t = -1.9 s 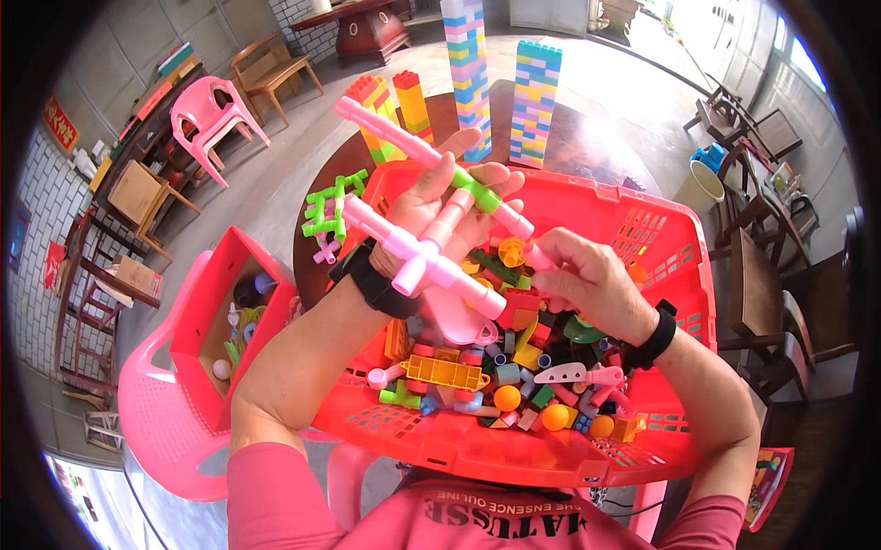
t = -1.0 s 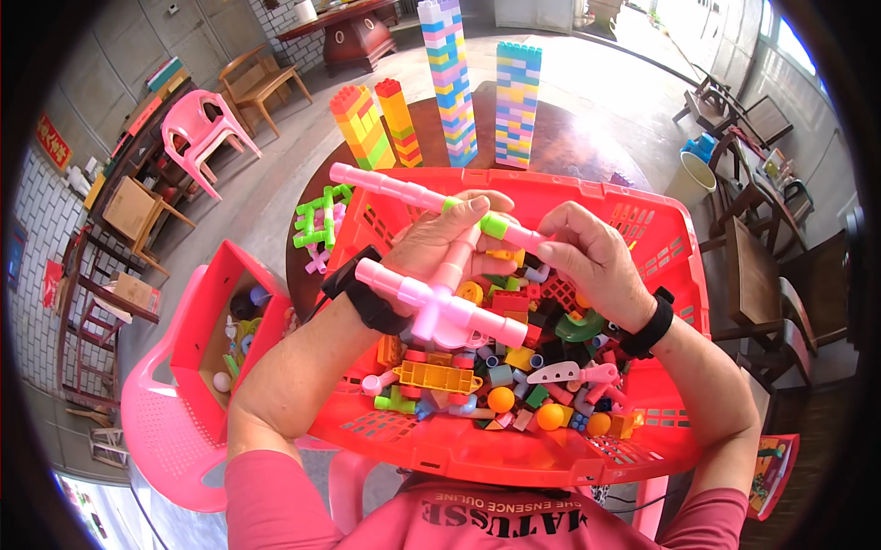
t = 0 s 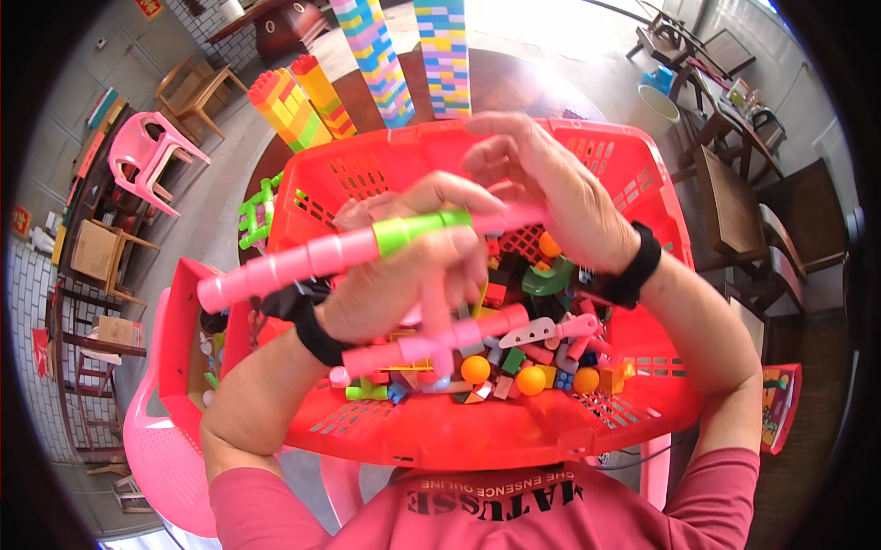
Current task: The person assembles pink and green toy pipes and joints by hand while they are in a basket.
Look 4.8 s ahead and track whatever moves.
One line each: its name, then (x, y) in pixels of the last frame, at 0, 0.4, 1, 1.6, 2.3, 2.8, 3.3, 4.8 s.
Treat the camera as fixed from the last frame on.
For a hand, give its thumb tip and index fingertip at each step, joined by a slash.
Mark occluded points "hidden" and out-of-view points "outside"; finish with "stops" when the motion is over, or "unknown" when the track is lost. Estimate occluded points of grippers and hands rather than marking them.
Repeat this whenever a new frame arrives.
pink pipe frame with green joint: (432, 282) (362, 230) (357, 230) (351, 201) (345, 204) (328, 200) (328, 202) (344, 199)
short salmon-pink pipe: hidden hidden hidden hidden hidden (486, 205) (486, 215) (489, 231)
left hand: (462, 231)/(484, 213) (363, 146)/(394, 141) (347, 128)/(391, 145) (293, 126)/(368, 131) (302, 113)/(349, 121) (309, 125)/(313, 117) (301, 124)/(312, 121) (328, 130)/(355, 123)
right hand: (521, 135)/(473, 132) (522, 187)/(516, 178) (575, 237)/(572, 236) (592, 242)/(586, 231) (587, 210)/(583, 204) (481, 219)/(488, 195) (478, 235)/(482, 209) (490, 225)/(475, 226)

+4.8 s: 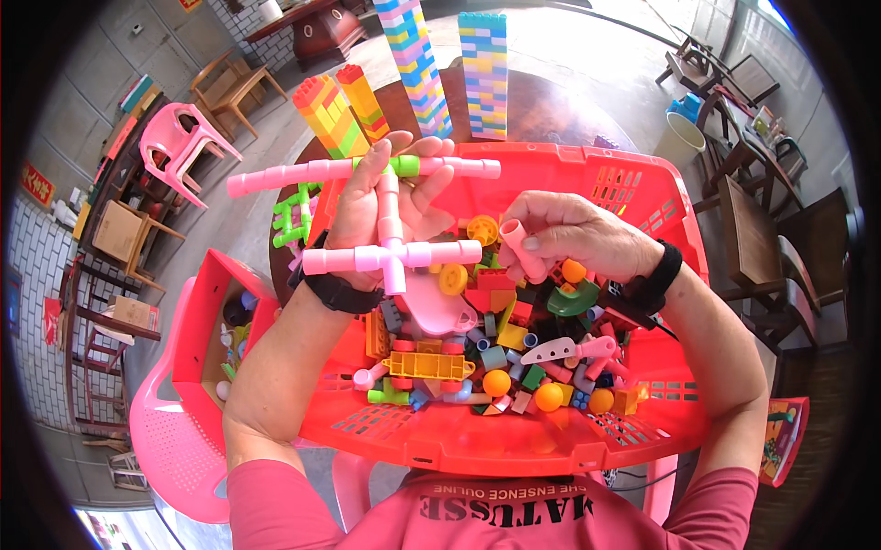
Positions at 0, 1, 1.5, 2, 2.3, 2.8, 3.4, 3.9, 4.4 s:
pink pipe frame with green joint: (388, 209) (409, 227) (411, 227) (410, 232) (410, 234) (420, 231) (426, 189) (280, 195) (305, 207)
short salmon-pink pipe: (523, 250) (584, 235) hidden hidden hidden hidden hidden hidden hidden
left hand: (378, 142)/(403, 137) (402, 147)/(438, 164) (402, 147)/(441, 165) (407, 146)/(443, 164) (417, 144)/(452, 167) (455, 179)/(455, 215) (396, 142)/(405, 141) (253, 191)/(260, 197) (284, 199)/(282, 204)
right hand: (524, 245)/(510, 244) (585, 241)/(581, 233) (588, 254)/(580, 249) (591, 283)/(586, 259) (586, 272)/(584, 262) (600, 272)/(583, 257) (584, 276)/(578, 259) (583, 275)/(569, 263) (583, 287)/(572, 276)

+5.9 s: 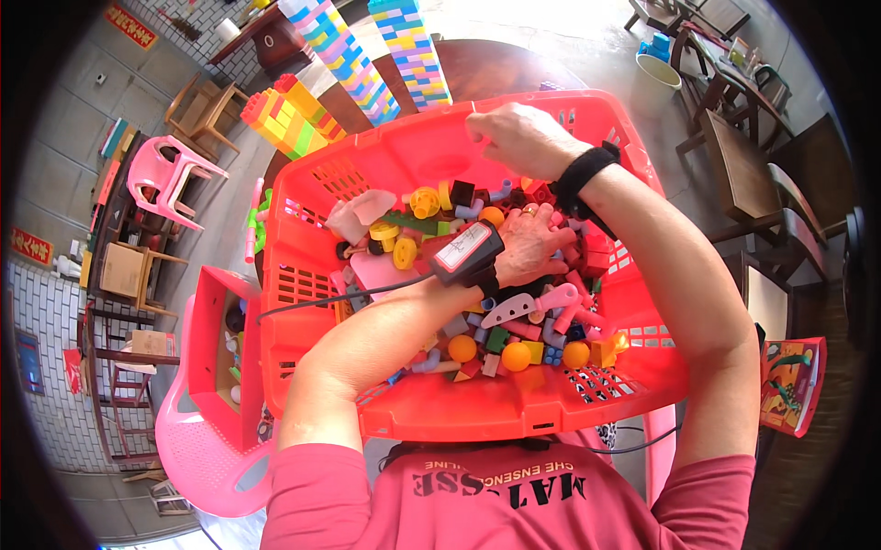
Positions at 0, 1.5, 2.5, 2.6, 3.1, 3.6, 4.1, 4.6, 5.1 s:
short salmon-pink pipe: hidden (466, 136) (464, 178) (463, 177) (457, 174) (464, 177) hidden hidden hidden
straight pink pipe: hidden (426, 177) (420, 200) (422, 201) (435, 215) (437, 208) (452, 151) (450, 158) (440, 180)
short salmon-pink pipe: hidden hidden (384, 180) (387, 181) (418, 192) (427, 179) (428, 185) (424, 187) (415, 193)
left hand: (562, 267)/(564, 246) (418, 193)/(414, 184) (412, 183)/(423, 176) (415, 185)/(426, 176) (437, 204)/(448, 190) (424, 188)/(448, 180) (431, 193)/(442, 187) (425, 183)/(439, 193) (426, 195)/(427, 199)
right hand: (489, 147)/(484, 140) (473, 149)/(465, 136) (466, 176)/(441, 168) (466, 173)/(440, 166) (459, 171)/(439, 159) (448, 201)/(446, 184) (458, 141)/(468, 135) (459, 154)/(455, 146) (446, 180)/(449, 172)

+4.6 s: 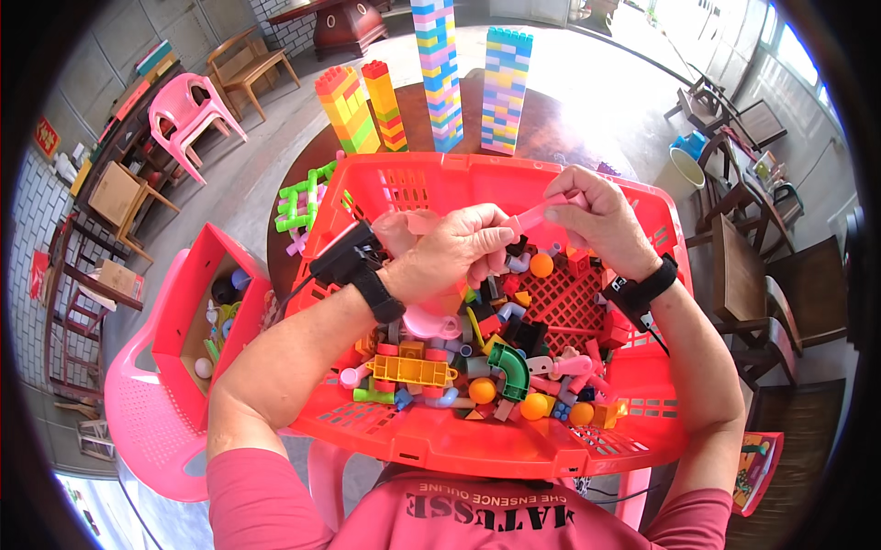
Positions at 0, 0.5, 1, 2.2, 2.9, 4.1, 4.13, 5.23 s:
short salmon-pink pipe: hidden hidden hidden (552, 234) (532, 234) hidden hidden hidden
straight pink pipe: (540, 213) (526, 232) (529, 243) (488, 209) (490, 210) (489, 235) (489, 232) hidden
short salmon-pink pipe: (507, 231) (502, 235) (506, 258) (467, 248) (454, 189) hidden hidden hidden
left hand: (514, 228)/(514, 240) (517, 241)/(507, 243) (516, 266)/(508, 260) (495, 215)/(499, 209) (477, 194)/(474, 189) (493, 240)/(495, 226) (495, 238)/(495, 225) (456, 262)/(469, 248)
right hand: (548, 212)/(546, 203) (537, 234)/(538, 226) (543, 207)/(523, 209) (541, 220)/(530, 222) (533, 243)/(530, 236) (590, 279)/(590, 273) (590, 279)/(591, 272) (532, 320)/(523, 290)

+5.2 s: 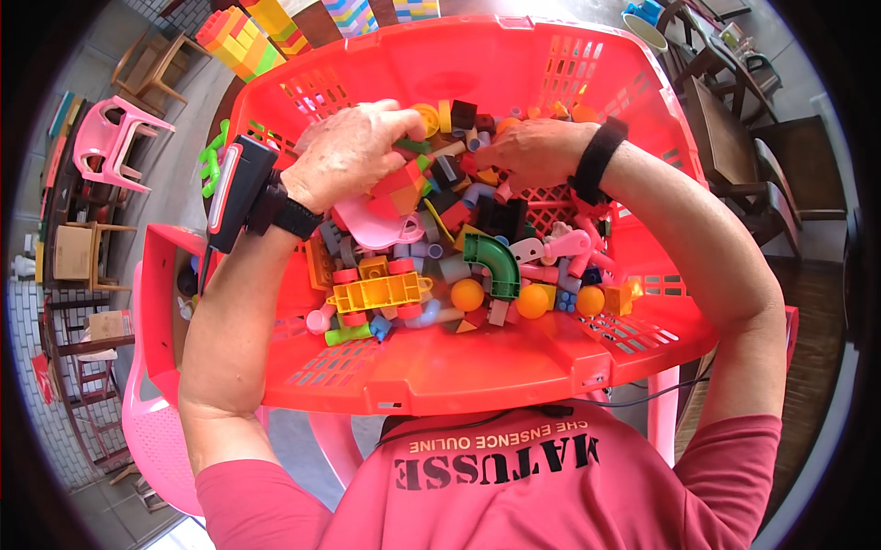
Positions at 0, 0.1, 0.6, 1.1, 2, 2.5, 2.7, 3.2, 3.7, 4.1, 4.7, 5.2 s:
straight pink pipe: hidden hidden (361, 165) (361, 165) (361, 165) (361, 165) (364, 162) (369, 156) (417, 111) (414, 103) (436, 112) (442, 122)
short pink pipe: hidden hidden hidden hidden hidden (474, 166) (464, 150) (437, 110) (446, 83) (449, 89) (448, 107) (453, 123)
left hand: (395, 156)/(406, 135) (419, 171)/(432, 152) (476, 277)/(501, 262) (489, 296)/(515, 276) (526, 274)/(526, 270) (474, 186)/(475, 152) (439, 167)/(432, 145) (377, 160)/(350, 146) (417, 126)/(408, 101) (426, 122)/(409, 104) (451, 142)/(440, 120) (460, 139)/(446, 123)
right hand: (506, 200)/(487, 169) (506, 200)/(488, 169) (511, 195)/(506, 174) (509, 200)/(503, 175) (504, 173)/(486, 161) (441, 119)/(442, 114) (437, 147)/(438, 128) (453, 115)/(461, 98) (461, 96)/(464, 77) (463, 94)/(468, 81) (440, 95)/(441, 68) (440, 94)/(421, 60)

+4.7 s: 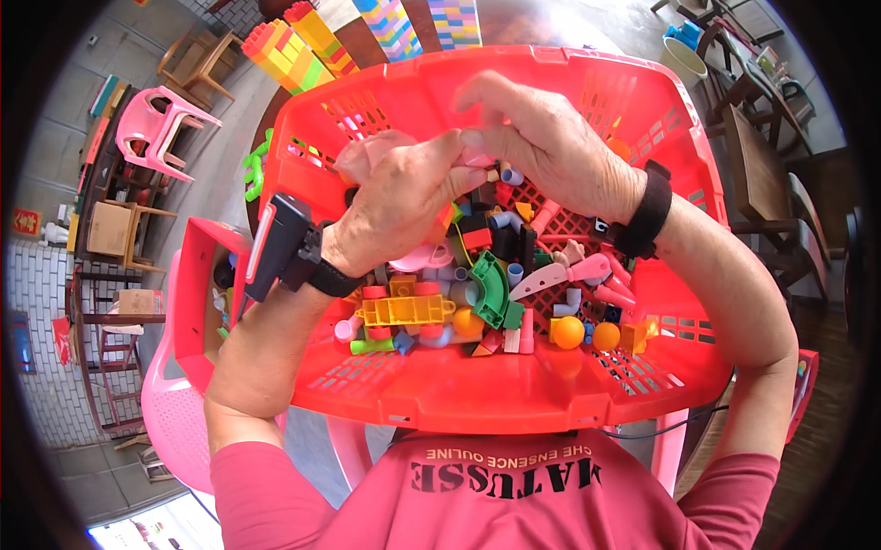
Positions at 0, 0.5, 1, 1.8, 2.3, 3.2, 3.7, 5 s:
straight pink pipe: (465, 148) (471, 160) (478, 159) (474, 172) (475, 175) (451, 134) (478, 123) (483, 152)
short pink pipe: (478, 143) (481, 159) (514, 152) (511, 163) (522, 162) (484, 118) (499, 108) (517, 140)
pink pipe joint with white blade: (569, 271) (569, 271) (569, 271) (589, 273) (590, 266) (551, 97) (609, 58) (609, 92)
left hand: (479, 177)/(470, 153) (487, 175)/(476, 157) (480, 169)/(449, 159) (479, 177)/(463, 160) (490, 175)/(470, 157) (464, 143)/(455, 142) (475, 141)/(472, 153) (510, 165)/(498, 189)
right hand: (468, 134)/(471, 106) (470, 131)/(453, 96) (494, 134)/(489, 104) (621, 276)/(620, 259) (616, 267)/(605, 241) (519, 152)/(514, 124) (554, 96)/(552, 68) (535, 100)/(535, 99)

